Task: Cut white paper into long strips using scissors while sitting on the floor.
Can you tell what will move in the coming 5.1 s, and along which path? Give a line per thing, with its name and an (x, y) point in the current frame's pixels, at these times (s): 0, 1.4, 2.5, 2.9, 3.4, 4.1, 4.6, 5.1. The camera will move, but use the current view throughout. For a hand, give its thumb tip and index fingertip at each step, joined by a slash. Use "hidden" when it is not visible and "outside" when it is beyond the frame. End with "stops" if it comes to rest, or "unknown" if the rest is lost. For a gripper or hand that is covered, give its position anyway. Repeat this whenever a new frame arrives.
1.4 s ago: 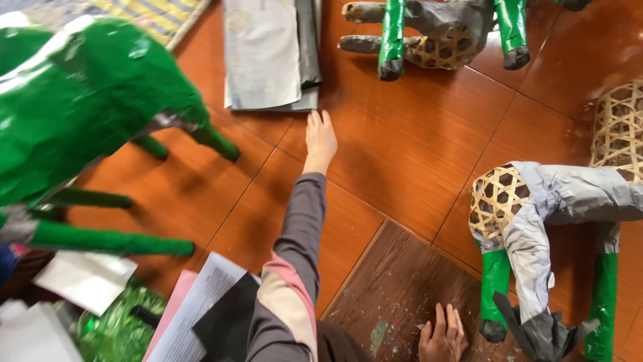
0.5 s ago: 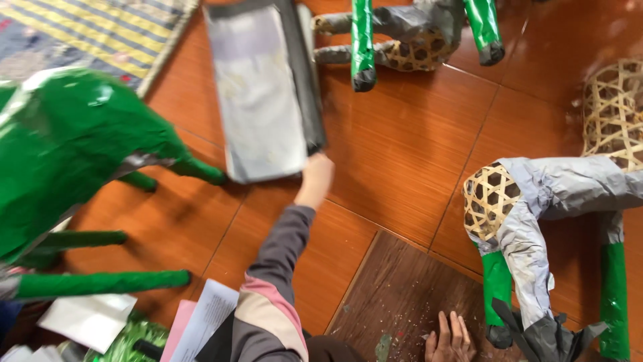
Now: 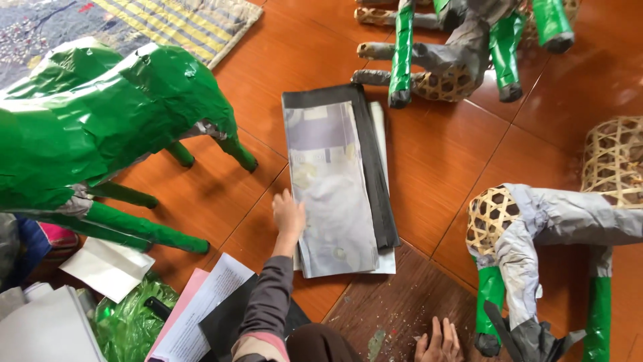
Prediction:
folded grey and black paper stack: (337, 181) (359, 355) outside outside outside stops
folded stack of white-backed green paper: (382, 176) (382, 176) (382, 176) (382, 176) (382, 176) (349, 207) (379, 236) (411, 262)
partly papered bamboo horse frame: (563, 216) (563, 216) (563, 216) (563, 216) (563, 216) (632, 298) outside outside
left hand: (303, 200)/(289, 187) (330, 361)/(320, 321) outside outside (238, 306)/(232, 294) (323, 257)/(319, 244) (350, 295)/(351, 281) (380, 330)/(377, 309)
right hand: (426, 333)/(435, 317) outside outside outside outside outside outside outside

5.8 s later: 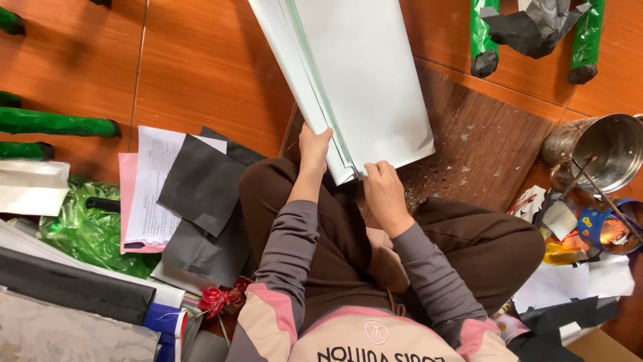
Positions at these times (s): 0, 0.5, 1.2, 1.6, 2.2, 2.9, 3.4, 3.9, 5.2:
folded stack of white-backed green paper: (352, 75) (347, 74) (342, 74) (339, 70) (336, 68) (335, 60) (307, 88) (305, 84) (490, 122)
glossy green sheet with white back: hidden hidden hidden hidden hidden hidden (431, 80) (280, 69) (280, 69)
left hand: (331, 129)/(320, 118) (328, 129)/(316, 118) (328, 131)/(318, 121) (327, 129)/(317, 119) (326, 130)/(316, 120) (323, 128)/(312, 118) (268, 122)/(262, 113) (287, 157)/(263, 136) (348, 105)/(345, 64)
right hand: (366, 178)/(367, 166) (370, 168)/(374, 167) (367, 168)/(371, 166) (356, 173)/(359, 161) (362, 168)/(356, 151) (359, 163)/(363, 161) (448, 143)/(456, 144) (348, 103)/(351, 97) (512, 193)/(510, 167)

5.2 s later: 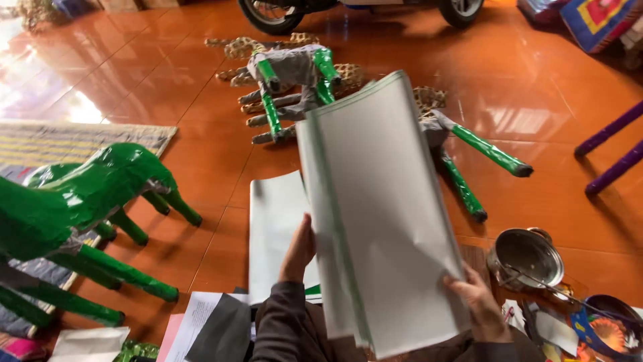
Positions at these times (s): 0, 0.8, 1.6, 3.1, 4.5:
folded stack of white-backed green paper: (382, 216) (372, 248) (352, 253) (372, 253) (372, 272)
left hand: (312, 220)/(314, 208) (351, 266)/(351, 266) (328, 262)/(325, 264) (348, 283)/(351, 280) (336, 260)/(340, 261)
right hand: (446, 279)/(444, 267) (406, 270)/(405, 260) (378, 282)/(385, 268) (428, 262)/(415, 229) (394, 258)/(395, 250)

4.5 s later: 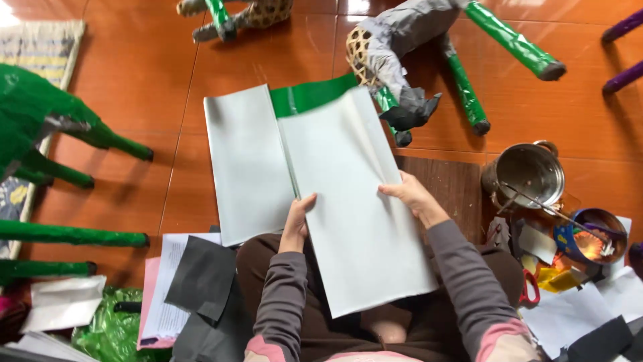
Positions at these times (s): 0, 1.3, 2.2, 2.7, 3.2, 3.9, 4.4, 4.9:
folded stack of white-backed green paper: (354, 203) (317, 199) (209, 115) (142, 55) (147, 69) stops
glossy green sheet with white back: (266, 151) (266, 151) (266, 151) (266, 151) (266, 151) (266, 151) (266, 151) (295, 166)
partly papered bamboo horse frame: (414, 25) (414, 25) (414, 25) (414, 25) (414, 25) (411, 26) (459, 19) (497, 25)
left hand: (313, 194)/(318, 192) (310, 193)/(314, 188) (209, 181)/(213, 175) (223, 182)/(221, 179) (215, 186)/(215, 183) (238, 181)/(241, 179) (234, 184)/(237, 182) (225, 206)/(214, 206)
right hand: (378, 189)/(379, 176) (374, 264)/(375, 242) (253, 142)/(254, 145) (171, 90)/(169, 91) (212, 148)/(206, 155) (422, 125)/(414, 124) (480, 94)/(478, 93) (410, 198)/(411, 193)

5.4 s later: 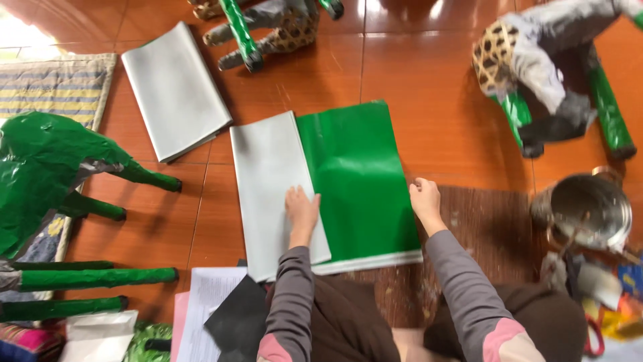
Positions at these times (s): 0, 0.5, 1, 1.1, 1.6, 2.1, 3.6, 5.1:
glossy green sheet with white back: (323, 193) (327, 206) (338, 209) (339, 206) (356, 190) (374, 173) (407, 200) (423, 178)
left hand: (316, 194)/(295, 184) (307, 175)/(288, 171) (332, 208)/(318, 178) (328, 205)/(319, 179) (268, 176)/(270, 176) (230, 255)/(226, 246) (370, 285)/(368, 279) (324, 231)/(319, 236)
right hand: (412, 183)/(417, 181) (384, 175)/(382, 178) (400, 199)/(396, 196) (403, 202)/(399, 200) (429, 199)/(429, 202) (524, 234)/(528, 221) (495, 280)/(474, 250) (499, 246)/(500, 252)

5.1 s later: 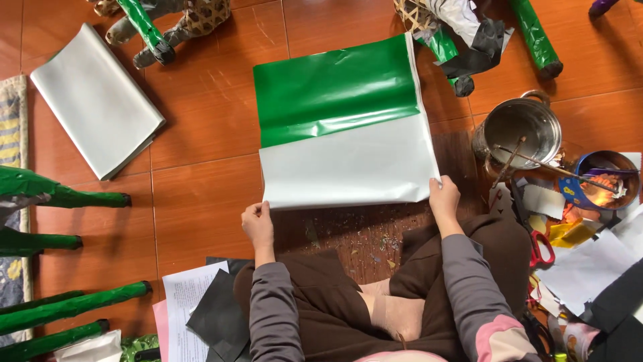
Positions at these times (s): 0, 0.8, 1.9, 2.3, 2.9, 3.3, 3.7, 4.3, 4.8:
glossy green sheet with white back: (344, 129) (344, 138) (341, 138) (334, 137) (332, 141) (345, 158) (341, 166) (342, 170) (342, 176)
left hand: (267, 203)/(264, 209) (271, 211)/(269, 216) (328, 222)/(324, 198) (299, 230)/(292, 200) (297, 231)/(291, 201) (303, 223)/(296, 193) (298, 223)/(286, 213) (274, 205)/(270, 210) (276, 217)/(257, 213)
right hand: (432, 177)/(436, 183) (436, 185)/(434, 168) (336, 198)/(332, 187) (404, 152)/(403, 139) (385, 54)/(391, 45) (422, 131)/(417, 124) (427, 186)/(419, 182) (427, 192)/(428, 190) (423, 200)/(436, 193)

